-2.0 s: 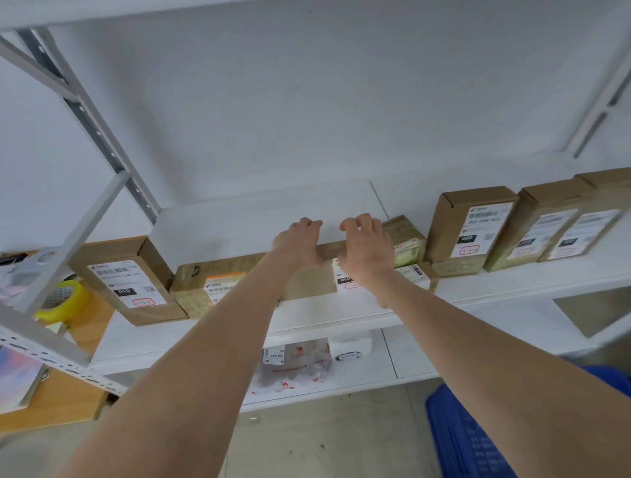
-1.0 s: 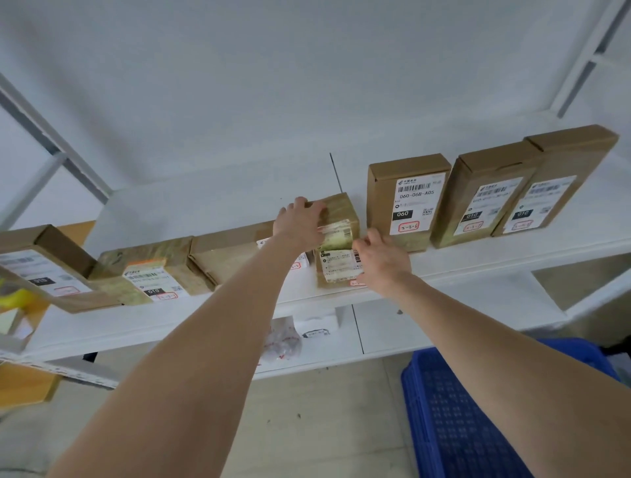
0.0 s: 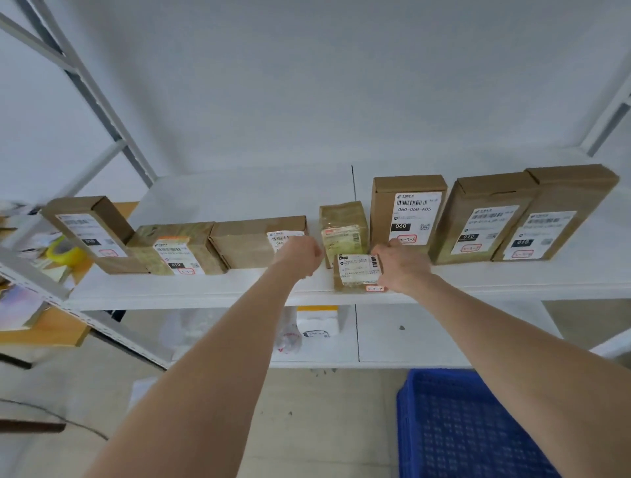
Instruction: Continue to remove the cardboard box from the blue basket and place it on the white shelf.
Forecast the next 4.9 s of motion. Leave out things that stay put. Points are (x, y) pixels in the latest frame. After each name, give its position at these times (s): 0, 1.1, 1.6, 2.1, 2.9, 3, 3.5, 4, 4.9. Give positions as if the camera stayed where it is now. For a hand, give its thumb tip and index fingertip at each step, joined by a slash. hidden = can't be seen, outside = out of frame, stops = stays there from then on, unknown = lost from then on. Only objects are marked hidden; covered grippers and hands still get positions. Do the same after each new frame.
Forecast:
small cardboard box with white label: (359, 272) (337, 266) (322, 274) (302, 278) (298, 277) (298, 276) (285, 273) (274, 253) (184, 200)
left hand: (312, 256)/(317, 259) (315, 269)/(306, 248) (302, 275)/(304, 270) (280, 274)/(280, 271) (282, 276)/(288, 272) (282, 274)/(289, 272) (272, 277)/(275, 264) (259, 254)/(270, 230) (189, 215)/(172, 196)
right hand: (382, 275)/(375, 252) (362, 260)/(352, 244) (344, 269)/(340, 263) (327, 271)/(322, 270) (327, 273)/(321, 270) (325, 274)/(320, 270) (310, 278)/(315, 254) (289, 267)/(298, 240) (260, 240)/(259, 213)

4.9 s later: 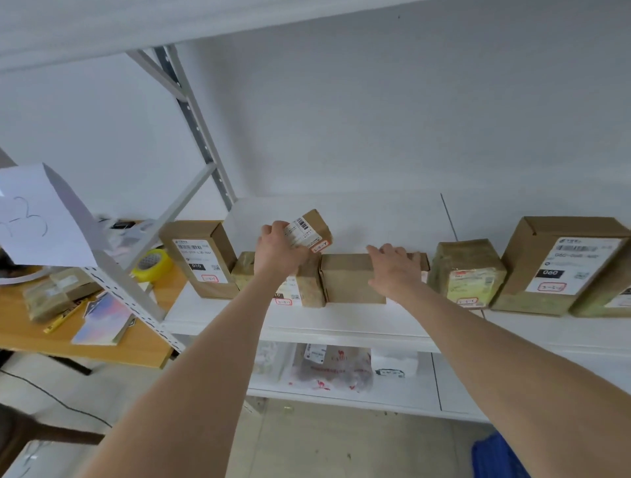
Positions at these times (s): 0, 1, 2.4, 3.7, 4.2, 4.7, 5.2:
small cardboard box with white label: (308, 234) (272, 218) (377, 248) (365, 221) (358, 223) (352, 236) (398, 239)
long plain cardboard box: (370, 277) (320, 242) (320, 242) (319, 248) (311, 261) (289, 275) (279, 275)
taped box with orange-striped label: (286, 281) (281, 279) (417, 284) (439, 279) stops
left hand: (306, 248)/(286, 226) (266, 227)/(252, 213) (363, 251)/(362, 227) (323, 248)/(321, 222) (319, 256)/(327, 238) (291, 263)/(307, 245) (392, 253)/(385, 209)
right hand: (374, 277)/(370, 247) (277, 271)/(295, 247) (442, 276)/(428, 250) (368, 233)/(390, 214) (361, 237)/(383, 218) (356, 246)/(374, 224) (405, 248)/(409, 216)

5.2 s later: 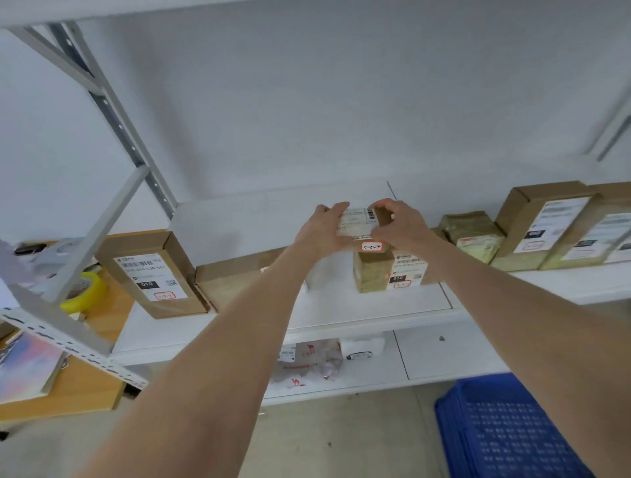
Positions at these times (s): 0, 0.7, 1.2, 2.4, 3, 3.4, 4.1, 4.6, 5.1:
small cardboard box with white label: (363, 227) (329, 218) (318, 226) (411, 233) (403, 245) (406, 266) (418, 268) stops
taped box with orange-striped label: (399, 265) (376, 263) (346, 265) (346, 264) (341, 264) (344, 267) (338, 271) stops
yellow-taped box with yellow label: (472, 238) (472, 238) (472, 238) (472, 238) (472, 238) (472, 238) (468, 253) (479, 250) (486, 248)
tall tabbed cardboard box labeled 010: (591, 228) (591, 228) (591, 228) (591, 228) (591, 228) (591, 228) (591, 228) (591, 228) outside
left hand: (360, 241)/(346, 199) (318, 231)/(303, 206) (311, 236)/(295, 217) (363, 257)/(361, 232) (354, 268)/(354, 235) (364, 273)/(370, 233) (372, 263)/(375, 236) (454, 248)/(441, 214) (500, 251)/(471, 222)
right hand: (371, 235)/(370, 204) (370, 266)/(362, 236) (340, 270)/(342, 236) (434, 250)/(428, 219) (423, 256)/(419, 230) (419, 267)/(408, 243) (461, 248)/(439, 221) (494, 236)/(497, 211) (605, 250)/(613, 240)

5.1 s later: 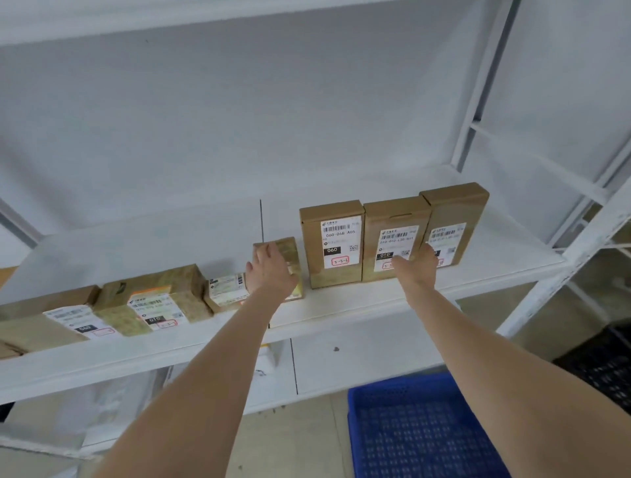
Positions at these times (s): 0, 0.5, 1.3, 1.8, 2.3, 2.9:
tall tabbed cardboard box labeled 010: (394, 239) (392, 238) (386, 240) (383, 240) (381, 239) (373, 240)
tall cardboard box labeled 010: (452, 226) (452, 226) (452, 226) (452, 226) (435, 227) (427, 227)
left hand: (294, 270)/(272, 243) (319, 226)/(298, 199) (305, 212)/(284, 194) (395, 296)/(392, 295) (392, 286)/(388, 280) (392, 277)/(383, 269)
right hand: (392, 263)/(411, 251) (396, 256)/(404, 248) (395, 262)/(409, 253) (452, 269)/(473, 258) (444, 256)/(451, 235) (432, 259)/(443, 238)

